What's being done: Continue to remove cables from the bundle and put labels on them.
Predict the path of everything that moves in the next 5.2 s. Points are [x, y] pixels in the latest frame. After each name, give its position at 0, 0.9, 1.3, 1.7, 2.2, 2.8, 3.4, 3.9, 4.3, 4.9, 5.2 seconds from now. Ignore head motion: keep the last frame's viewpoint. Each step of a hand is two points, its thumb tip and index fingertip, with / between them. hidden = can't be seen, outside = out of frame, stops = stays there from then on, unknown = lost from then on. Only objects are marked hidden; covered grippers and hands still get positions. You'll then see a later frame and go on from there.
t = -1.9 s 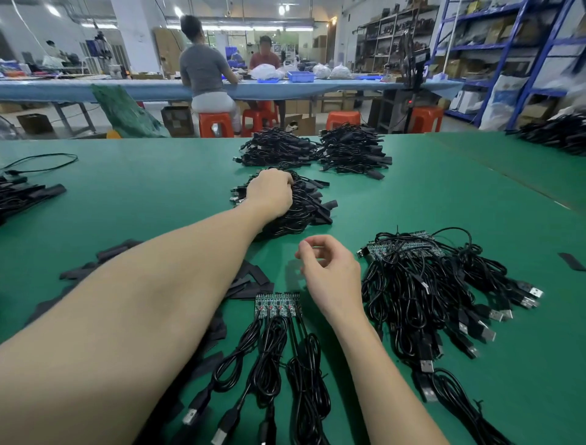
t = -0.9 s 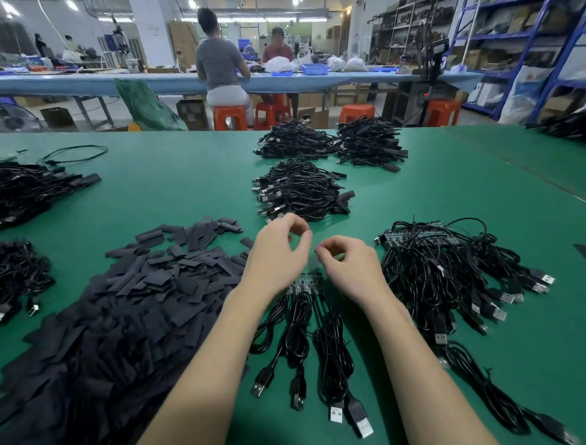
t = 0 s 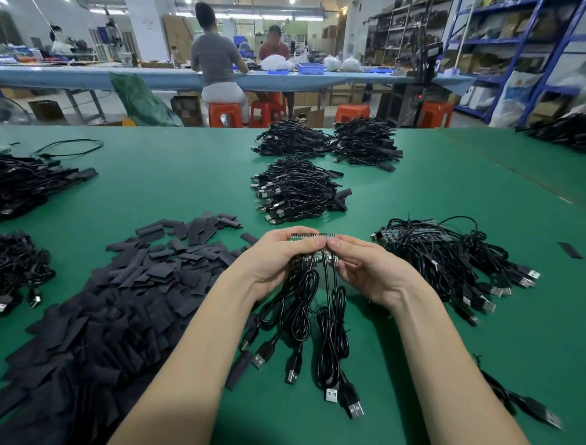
bundle of black USB cables on a circuit strip: [302, 301] [311, 315] [318, 328] [317, 328] [316, 328] [306, 322] [302, 321] stops
coiled black USB cable: [338, 314] [344, 301] [344, 301] [343, 302] [343, 304] [333, 295] [326, 302] [319, 301] [316, 298] [279, 268] [272, 276]
coiled black USB cable: [328, 347] [327, 352] [330, 354] [329, 354] [328, 354] [325, 355] [321, 357] stops
flat black sleeve label: hidden hidden hidden hidden [312, 198] [350, 222] [350, 217] [346, 221] [335, 227] [344, 216] [344, 218]
left hand: [325, 245]/[326, 237] [344, 243]/[343, 237] [344, 249]/[336, 245] unknown
right hand: [326, 246]/[324, 241] [338, 232]/[344, 230] [328, 214]/[330, 220] unknown

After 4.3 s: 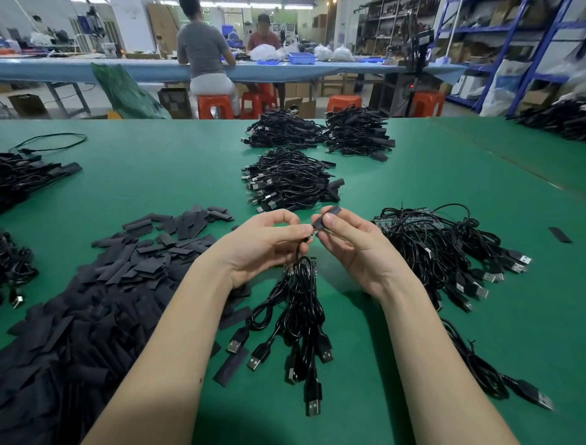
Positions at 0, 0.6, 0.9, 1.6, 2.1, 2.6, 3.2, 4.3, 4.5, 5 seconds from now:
bundle of black USB cables on a circuit strip: [291, 314] [291, 314] [291, 314] [291, 314] [291, 314] [291, 314] [291, 314] [292, 313] [295, 302] [295, 285]
coiled black USB cable: [309, 289] [270, 259] [263, 268] [266, 268] [284, 266] [282, 267] [299, 204] hidden hidden hidden
coiled black USB cable: [308, 349] [308, 349] [308, 349] [308, 349] [308, 349] [308, 349] [308, 349] [313, 343] [315, 338] [315, 317]
flat black sleeve label: [327, 217] [336, 206] [336, 208] [331, 212] [326, 209] [322, 206] [336, 186] hidden hidden hidden
left hand: [315, 230]/[300, 228] [314, 214]/[314, 212] [316, 223]/[316, 219] [315, 225]/[315, 222] [314, 228]/[310, 221] [314, 220]/[310, 216] [297, 212]/[301, 202] [303, 217]/[305, 218] [312, 220]/[311, 221] [311, 236]/[311, 224]
right hand: [325, 220]/[321, 212] [333, 207]/[332, 200] [333, 206]/[330, 202] [327, 211]/[323, 207] [325, 203]/[330, 191] [320, 206]/[328, 196] [352, 203]/[357, 204] [297, 255]/[307, 259] [305, 238]/[311, 235] [310, 224]/[305, 225]

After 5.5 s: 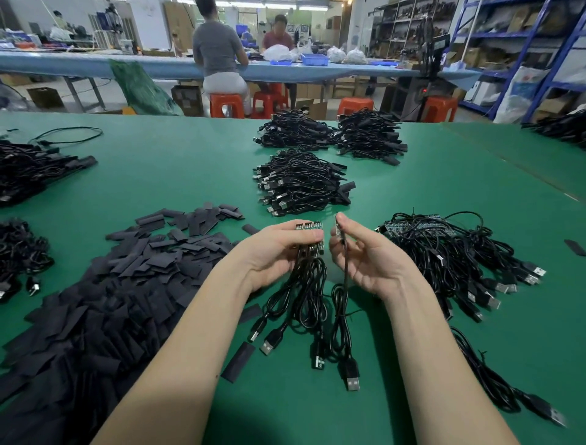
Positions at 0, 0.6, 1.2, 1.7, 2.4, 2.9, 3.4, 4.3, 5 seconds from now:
bundle of black USB cables on a circuit strip: [302, 289] [313, 305] [315, 304] [301, 297] stops
coiled black USB cable: [341, 319] [344, 319] [346, 320] [336, 301] [328, 303] [322, 302] [329, 302] [337, 299] [338, 295]
flat black sleeve label: hidden hidden hidden [327, 193] [350, 208] [339, 221] [342, 218] [352, 220] [344, 222]
left hand: [326, 239]/[328, 229] [339, 235]/[332, 227] [321, 247]/[322, 231] [318, 224]/[313, 222] [322, 230]/[320, 228] [318, 239]/[301, 228] [328, 233]/[315, 224] [337, 243]/[337, 234] [337, 235]/[332, 228]
right hand: [334, 220]/[332, 225] [334, 214]/[336, 222] [267, 240]/[280, 220] [318, 190]/[321, 188] [341, 210]/[348, 202] [332, 222]/[339, 212] [335, 221]/[341, 209] [346, 220]/[340, 220] [344, 212]/[344, 202]

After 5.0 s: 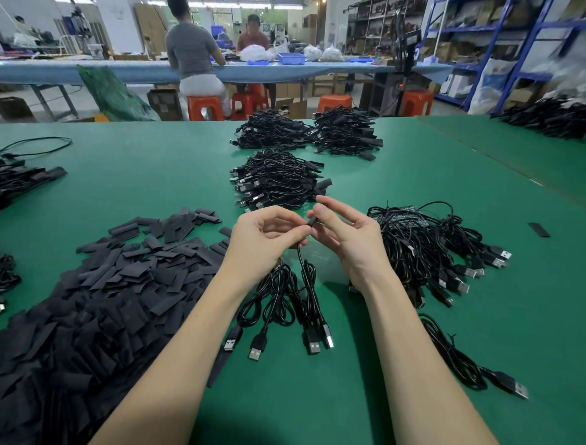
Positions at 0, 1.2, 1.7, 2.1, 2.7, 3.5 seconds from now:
bundle of black USB cables on a circuit strip: [277, 297] [277, 297] [277, 297] [277, 297] [274, 295] [286, 280]
coiled black USB cable: [309, 292] [316, 213] [293, 166] [290, 166] hidden hidden
flat black sleeve label: [316, 219] [343, 143] hidden hidden hidden hidden
left hand: [309, 232]/[304, 226] [326, 199]/[328, 186] [287, 164]/[289, 164] [285, 168]/[284, 161] [273, 210]/[275, 213] [299, 230]/[308, 227]
right hand: [314, 209]/[315, 200] [373, 183]/[362, 188] [341, 195]/[328, 204] [331, 202]/[322, 208] [273, 248]/[279, 245] [299, 227]/[295, 225]

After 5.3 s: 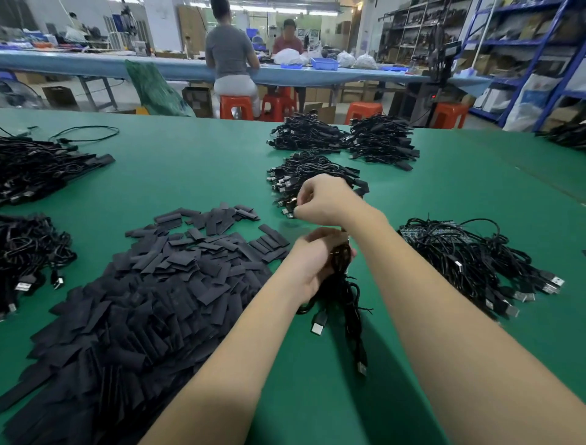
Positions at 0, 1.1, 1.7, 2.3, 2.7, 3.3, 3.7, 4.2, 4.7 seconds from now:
coiled black USB cable: [339, 261] [315, 283] [321, 278] [321, 277] [330, 276] [332, 275] [345, 258] [341, 184] [327, 164]
flat black sleeve label: [296, 211] [370, 223] [369, 225] [367, 224] [354, 226] [353, 228] [378, 216] [379, 174] hidden
left hand: [340, 239]/[343, 234] [346, 248]/[353, 248] [353, 243]/[345, 239] [350, 243]/[346, 240] [350, 238]/[344, 234] [350, 238]/[343, 234] [358, 253]/[346, 234] [338, 193]/[339, 186] [314, 163]/[322, 162]
right hand: [300, 212]/[297, 212] [365, 222]/[365, 215] [365, 224]/[362, 218] [361, 226]/[356, 222] [353, 220]/[359, 204] [351, 222]/[358, 207] [373, 212]/[382, 204] [346, 233]/[345, 240] [342, 236]/[342, 242]

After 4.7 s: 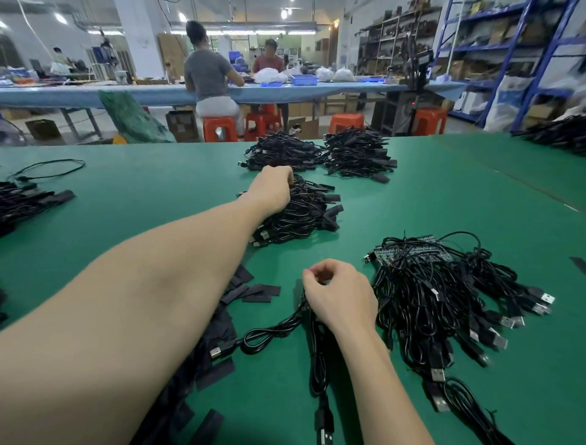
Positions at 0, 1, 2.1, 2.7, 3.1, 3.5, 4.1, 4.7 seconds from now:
bundle of black USB cables on a circuit strip: [302, 330] [301, 326] [288, 341] [284, 346] [279, 348] [282, 349] [275, 351] [264, 356]
coiled black USB cable: [318, 358] [316, 358] [325, 351] [303, 339] [298, 333] [297, 330] [286, 329] [281, 330]
flat black sleeve label: hidden hidden hidden hidden hidden [259, 243] [333, 244] [325, 247]
left hand: [280, 186]/[289, 184] [304, 278]/[299, 277] [309, 279]/[308, 279] [310, 271]/[310, 272] [299, 280]/[303, 271] [300, 274]/[303, 272] [297, 272]/[298, 272] [304, 275]/[310, 278]
right hand: [310, 266]/[311, 272] [300, 280]/[307, 276] [321, 257]/[324, 264] [315, 226]/[320, 238] [239, 272]/[254, 250] [265, 240]/[266, 249] [328, 249]/[326, 240] [321, 253]/[318, 241]

